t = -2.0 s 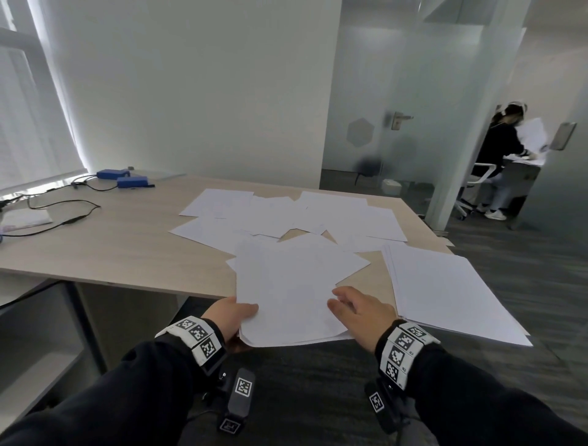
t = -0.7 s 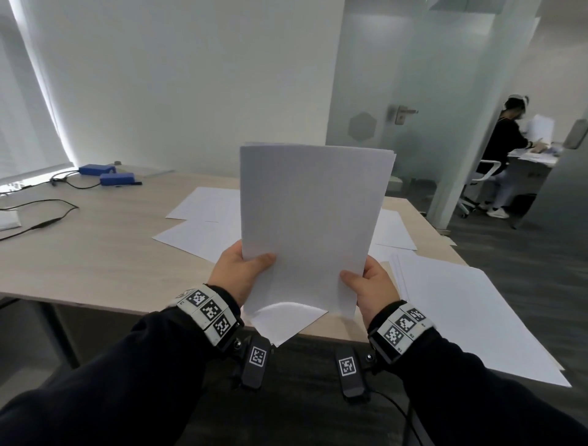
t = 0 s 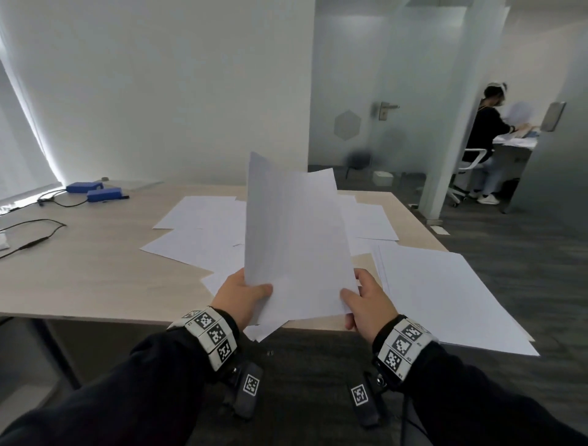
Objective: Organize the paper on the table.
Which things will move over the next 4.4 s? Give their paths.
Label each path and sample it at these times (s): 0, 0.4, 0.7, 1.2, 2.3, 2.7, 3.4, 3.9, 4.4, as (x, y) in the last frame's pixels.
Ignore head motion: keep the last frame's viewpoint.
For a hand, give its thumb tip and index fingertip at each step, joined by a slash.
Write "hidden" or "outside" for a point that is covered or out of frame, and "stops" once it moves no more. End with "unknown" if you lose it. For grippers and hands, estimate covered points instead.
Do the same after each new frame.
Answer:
bunch of white paper sheets: (296, 244) (367, 273) (427, 282) (432, 290) (450, 293) stops
bunch of white paper sheets: (223, 279) (223, 279) (223, 279) (223, 279) (223, 279) (276, 284) (285, 263) (293, 228) (290, 238)
left hand: (271, 284)/(268, 274) (341, 299)/(329, 280) (398, 301)/(389, 275) (444, 334)/(407, 294) (255, 347)/(258, 303) (245, 318)/(260, 316) (223, 268)/(208, 257) (238, 249)/(242, 245) (247, 258)/(246, 252)
right hand: (344, 288)/(339, 273) (442, 317)/(425, 294) (509, 321)/(499, 306) (523, 331)/(516, 326) (314, 312)/(308, 307) (297, 303)/(291, 333) (319, 285)/(312, 282) (331, 255)/(327, 249) (327, 250)/(326, 250)

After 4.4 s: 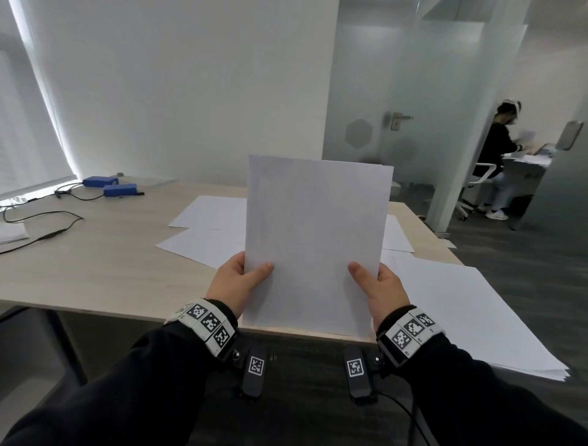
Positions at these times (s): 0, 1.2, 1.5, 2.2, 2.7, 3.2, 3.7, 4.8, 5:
bunch of white paper sheets: (314, 245) (365, 265) (439, 289) (444, 307) (455, 293) stops
bunch of white paper sheets: (210, 230) (210, 230) (210, 230) (210, 230) (210, 230) (210, 230) (210, 230) (228, 264) (232, 269)
left hand: (270, 263)/(268, 256) (342, 291)/(338, 280) (412, 309)/(401, 273) (459, 364)/(423, 308) (442, 356)/(413, 308) (307, 297)/(291, 279) (232, 286)/(222, 265) (234, 343)/(229, 289) (214, 334)/(231, 302)
right hand: (352, 260)/(350, 259) (435, 304)/(424, 290) (519, 332)/(510, 320) (532, 350)/(530, 334) (516, 326)/(513, 310) (354, 267)/(351, 256) (265, 257)/(271, 250) (240, 307)/(247, 278) (241, 324)/(248, 292)

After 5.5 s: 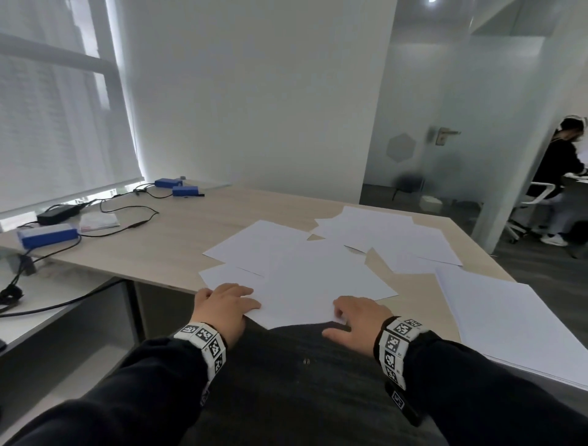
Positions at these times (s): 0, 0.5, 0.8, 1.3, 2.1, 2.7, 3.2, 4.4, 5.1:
bunch of white paper sheets: (294, 274) (299, 276) (294, 276) (288, 279) (290, 286) (302, 289) (296, 291) (308, 287) (313, 286)
left hand: (239, 310)/(262, 298) (226, 304)/(231, 280) (243, 302)/(254, 296) (257, 322)/(257, 301) (263, 295)/(258, 310) (239, 303)/(243, 295) (227, 300)/(238, 293) (307, 336)/(318, 295) (305, 324)/(323, 312)
right hand: (323, 331)/(336, 318) (362, 300)/(356, 312) (361, 289)/(359, 297) (290, 331)/(296, 291) (351, 338)/(324, 326) (365, 340)/(340, 308) (366, 335)/(340, 309) (357, 346)/(360, 288) (364, 297)/(354, 331)

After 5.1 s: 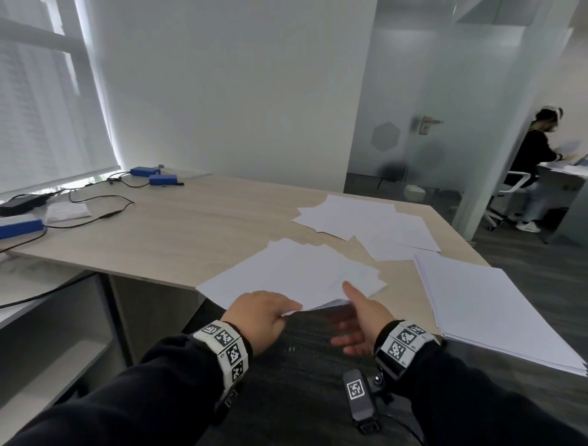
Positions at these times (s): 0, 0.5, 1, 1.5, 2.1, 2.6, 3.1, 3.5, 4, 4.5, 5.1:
bunch of white paper sheets: (294, 275) (297, 287) (309, 276) (318, 213) (336, 218) (342, 215) (347, 222) (434, 259) (517, 304) (501, 302) (496, 301)
left hand: (284, 313)/(302, 301) (271, 298)/(250, 274) (260, 285)/(247, 266) (273, 233)/(269, 224) (297, 237)/(297, 222) (298, 253)/(302, 242) (297, 271)/(305, 263) (376, 288)/(382, 271) (450, 309)/(446, 290) (459, 321)/(439, 290) (365, 294)/(356, 281)
right hand: (343, 284)/(333, 318) (330, 316)/(326, 326) (326, 305)/(325, 302) (350, 253)/(350, 249) (356, 241)/(360, 231) (360, 272)/(355, 267) (371, 290)/(363, 282) (476, 306)/(467, 286) (568, 339)/(558, 329) (556, 339)/(553, 329) (420, 281)/(414, 276)

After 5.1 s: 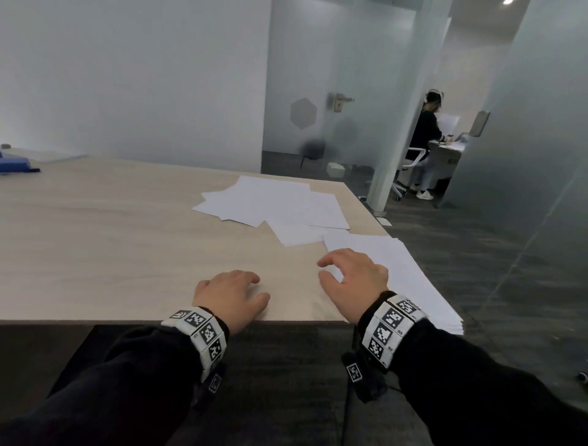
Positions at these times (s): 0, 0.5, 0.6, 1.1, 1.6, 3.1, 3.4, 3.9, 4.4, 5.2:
bunch of white paper sheets: (308, 217) (308, 217) (283, 200) (271, 216) (224, 250) (216, 302) (211, 277) (252, 221) (243, 206) (245, 203)
left hand: (267, 290)/(260, 275) (211, 291)/(204, 266) (210, 292)/(203, 267) (210, 293)/(203, 268) (220, 302)/(206, 265) (203, 308)/(196, 281) (197, 374)/(206, 295) (198, 243)/(198, 248) (196, 215)/(195, 215) (195, 217)/(197, 200)
right hand: (322, 269)/(317, 263) (269, 231)/(276, 234) (282, 233)/(286, 233) (282, 257)/(280, 252) (244, 315)/(238, 306) (266, 345)/(246, 301) (281, 300)/(276, 303) (307, 241)/(329, 217) (295, 232)/(290, 224) (289, 255)/(284, 242)

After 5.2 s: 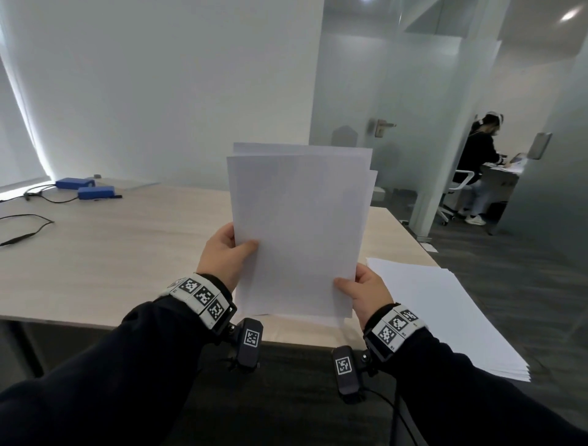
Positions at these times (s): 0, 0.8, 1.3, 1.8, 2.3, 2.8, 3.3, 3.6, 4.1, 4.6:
bunch of white paper sheets: (299, 232) (313, 243) (389, 285) (438, 312) (406, 278) stops
bunch of white paper sheets: (264, 240) (264, 240) (264, 240) (264, 240) (264, 240) (264, 240) (242, 218) (235, 236) (223, 271) (245, 273)
left hand: (255, 243)/(258, 229) (260, 299)/(272, 290) (350, 317)/(354, 294) (414, 323)/(393, 299) (304, 312)/(299, 303) (221, 294)/(216, 272) (219, 296)/(216, 275) (220, 294)/(215, 268) (223, 298)/(216, 278) (239, 258)/(236, 251)
right hand: (338, 282)/(333, 269) (343, 305)/(335, 285) (442, 313)/(436, 293) (497, 339)/(497, 329) (359, 269)/(360, 275) (292, 230)/(293, 231) (274, 243)/(278, 236) (268, 262)/(265, 253) (277, 277)/(260, 265) (306, 238)/(302, 238)

